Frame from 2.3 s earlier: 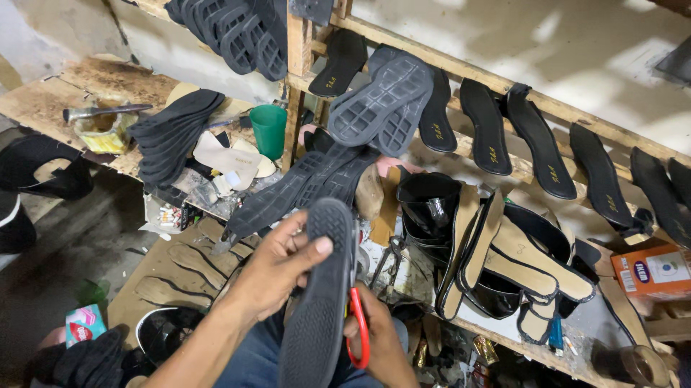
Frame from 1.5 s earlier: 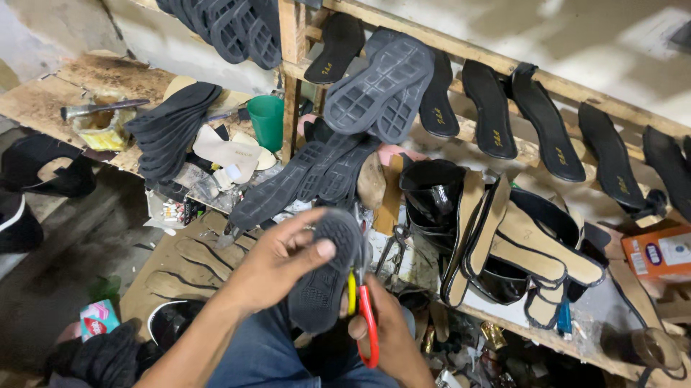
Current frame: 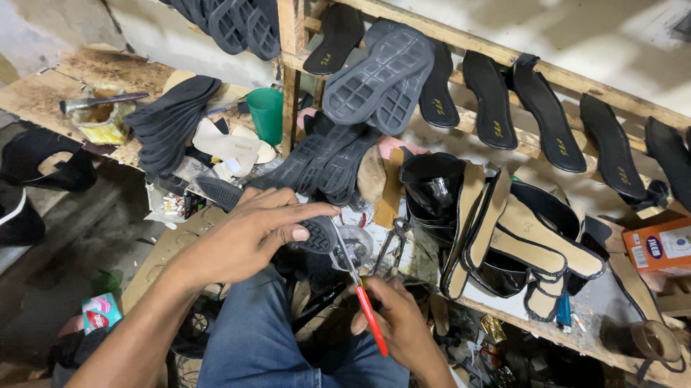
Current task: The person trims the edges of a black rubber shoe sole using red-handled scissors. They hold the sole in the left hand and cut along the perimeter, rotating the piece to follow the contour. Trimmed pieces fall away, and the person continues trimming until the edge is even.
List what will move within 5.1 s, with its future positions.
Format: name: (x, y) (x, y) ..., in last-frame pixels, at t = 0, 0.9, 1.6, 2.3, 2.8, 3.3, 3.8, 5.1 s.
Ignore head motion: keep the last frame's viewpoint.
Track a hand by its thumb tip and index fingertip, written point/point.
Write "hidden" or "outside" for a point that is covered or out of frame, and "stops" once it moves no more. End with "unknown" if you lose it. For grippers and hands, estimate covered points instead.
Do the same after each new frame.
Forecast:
red and yellow handled scissors: (358, 285) (390, 230) (359, 282) (360, 293) (357, 291) (353, 293) stops
black rubber shoe sole: (297, 228) (297, 273) (308, 198) (312, 189) (317, 192) (316, 202) (313, 209) (318, 244)
left hand: (301, 239)/(336, 211) (278, 298)/(292, 245) (322, 232)/(313, 196) (322, 226)/(321, 186) (324, 237)/(331, 202) (324, 231)/(318, 195) (316, 226)/(308, 195) (314, 239)/(316, 213)
right hand: (363, 312)/(354, 289) (366, 248)/(364, 240) (358, 321)/(338, 276) (364, 326)/(341, 310) (355, 323)/(344, 299) (351, 327)/(342, 300) (343, 321)/(335, 305) (331, 305)/(328, 289)

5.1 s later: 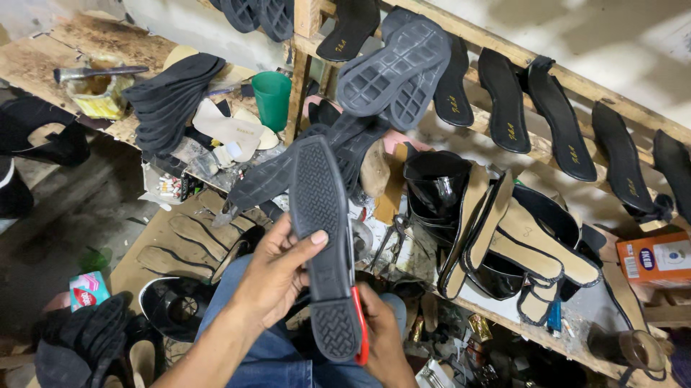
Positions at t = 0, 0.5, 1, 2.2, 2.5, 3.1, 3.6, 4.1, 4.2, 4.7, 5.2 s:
red and yellow handled scissors: (356, 296) (357, 286) (361, 280) (343, 280) (360, 286) (387, 277) (394, 283) (372, 270) (374, 253) (343, 271) (505, 205)
black rubber shoe sole: (326, 246) (325, 261) (322, 264) (296, 264) (290, 260) (361, 151) (399, 66) stops
black rubber shoe sole: hidden hidden hidden (330, 149) hidden hidden hidden (315, 164) (314, 199) (297, 241) (441, 103)
left hand: (326, 243)/(327, 214) (330, 247)/(329, 216) (329, 253)/(331, 220) (274, 222)/(325, 223) (240, 180)/(280, 159) (360, 189)/(365, 143) (346, 151)/(331, 132) (320, 196)/(316, 167) (327, 236)/(329, 205) (233, 176)/(292, 162) (311, 244)/(339, 193)
right hand: (336, 310)/(333, 293) (349, 302)/(342, 291) (351, 313)/(347, 293) (331, 311)/(324, 293) (326, 326)/(330, 300) (353, 305)/(353, 286) (371, 303)/(368, 294) (351, 290)/(349, 281) (354, 271)/(349, 265) (313, 306)/(323, 280) (433, 219)/(462, 193)

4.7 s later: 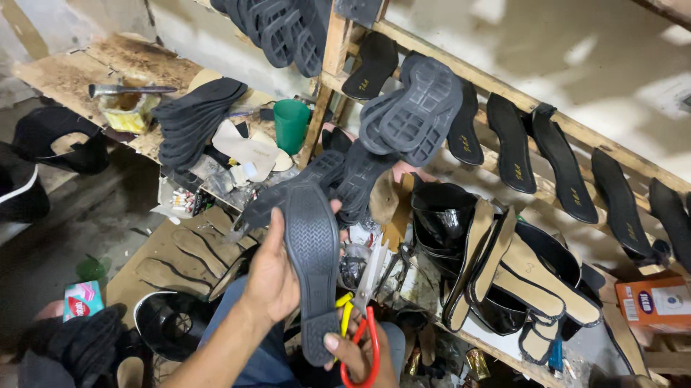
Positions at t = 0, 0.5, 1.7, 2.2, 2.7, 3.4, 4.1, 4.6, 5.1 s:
red and yellow handled scissors: (362, 304) (531, 255) (368, 255) (384, 278) (383, 328) (386, 327) (399, 326) (396, 345) (395, 339)
black rubber shoe sole: (313, 269) (460, 147) (484, 128) stops
black rubber shoe sole: hidden hidden (311, 263) (345, 254) (361, 282) (361, 291) (366, 286) (358, 291) (359, 292)
left hand: (274, 209)/(327, 198) (356, 282)/(378, 233) (322, 228)/(324, 218) (344, 246)/(350, 224) (363, 258)/(366, 235) (371, 265)/(372, 231) (378, 288)/(385, 249) (370, 296)/(392, 270) (373, 297)/(397, 271)
right hand: (332, 338)/(340, 311) (462, 262)/(489, 239) (336, 283)/(362, 243) (362, 318)/(373, 278) (374, 371)/(365, 318) (371, 356)/(363, 330) (397, 363)/(374, 326) (396, 382)/(372, 353) (387, 374)/(378, 350)

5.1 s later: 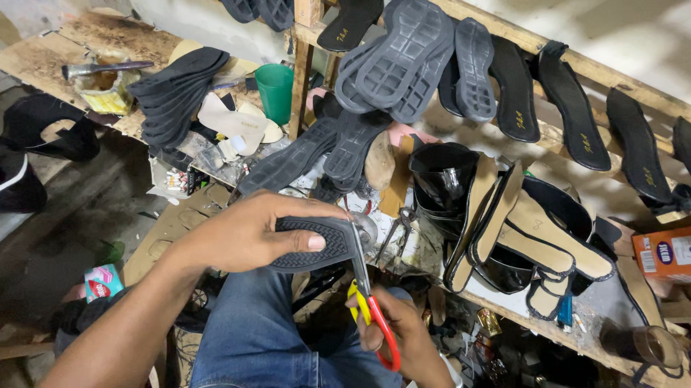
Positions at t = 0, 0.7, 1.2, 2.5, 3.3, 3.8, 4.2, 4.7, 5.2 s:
red and yellow handled scissors: (365, 293) (362, 284) (375, 264) (341, 295) (342, 290) (338, 285) (342, 284) (335, 295) (341, 289)
black rubber shoe sole: (308, 244) (302, 242) (234, 127) (277, 170) (289, 184) (282, 188) (297, 197) (292, 217) (298, 227)
left hand: (322, 248)/(351, 220) (314, 245)/(336, 219) (178, 141)/(137, 100) (297, 216)/(284, 169) (302, 231)/(295, 184) (291, 219)/(296, 186) (300, 223)/(308, 196) (294, 220)/(298, 192) (304, 222)/(306, 196)
right hand: (356, 328)/(348, 305) (365, 304)/(347, 297) (361, 291)/(357, 272) (327, 310)/(326, 296) (337, 322)/(327, 298) (332, 322)/(327, 298) (344, 303)/(332, 299) (329, 333)/(323, 313) (345, 313)/(332, 304)

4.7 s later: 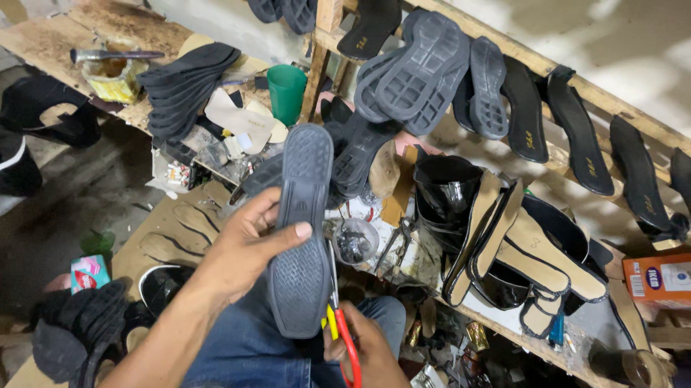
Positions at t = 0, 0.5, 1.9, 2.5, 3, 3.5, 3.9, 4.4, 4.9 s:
red and yellow handled scissors: (336, 307) (343, 301) (362, 290) (365, 302) (368, 303) (369, 305) (368, 306) (364, 302) (355, 317)
black rubber shoe sole: (302, 228) (308, 238) (330, 290) (332, 303) (327, 279) (331, 255) (325, 251) (317, 245) (307, 259)
left hand: (305, 232)/(309, 203) (315, 234)/(318, 208) (338, 271)/(347, 249) (339, 264)/(351, 236) (338, 269)/(352, 228) (337, 262)/(360, 226) (331, 261)/(359, 235) (321, 256)/(352, 232) (305, 265)/(337, 242)
right hand: (329, 346)/(323, 325) (345, 326)/(332, 316) (351, 313)/(340, 289) (358, 339)/(343, 280) (361, 346)/(342, 294) (362, 327)/(351, 309) (358, 341)/(351, 311) (365, 337)/(354, 320) (374, 349)/(343, 344)

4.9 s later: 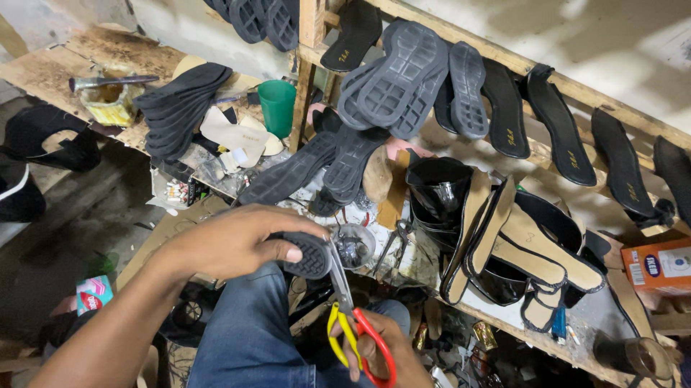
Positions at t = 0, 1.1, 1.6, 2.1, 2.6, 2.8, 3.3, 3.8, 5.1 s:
red and yellow handled scissors: (347, 306) (334, 329) (340, 323) (336, 317) (339, 304) (334, 305) (342, 319) (354, 335) (383, 286)
black rubber shoe sole: (297, 252) (259, 234) (270, 213) (271, 190) (293, 188) (283, 202) (291, 215) (311, 238) (413, 197)
left hand: (295, 258)/(323, 236) (293, 272)/(264, 211) (303, 263)/(283, 206) (297, 259)/(292, 194) (303, 267)/(311, 204) (292, 234)/(289, 186) (306, 256)/(296, 202) (323, 278)/(317, 225) (392, 200)/(393, 143)
right hand: (364, 333)/(337, 333) (332, 385)/(313, 315) (336, 371)/(318, 328) (328, 354)/(321, 331) (332, 335)/(324, 309) (327, 336)/(322, 317) (330, 348)/(324, 325) (336, 340)/(328, 315) (365, 304)/(352, 302)

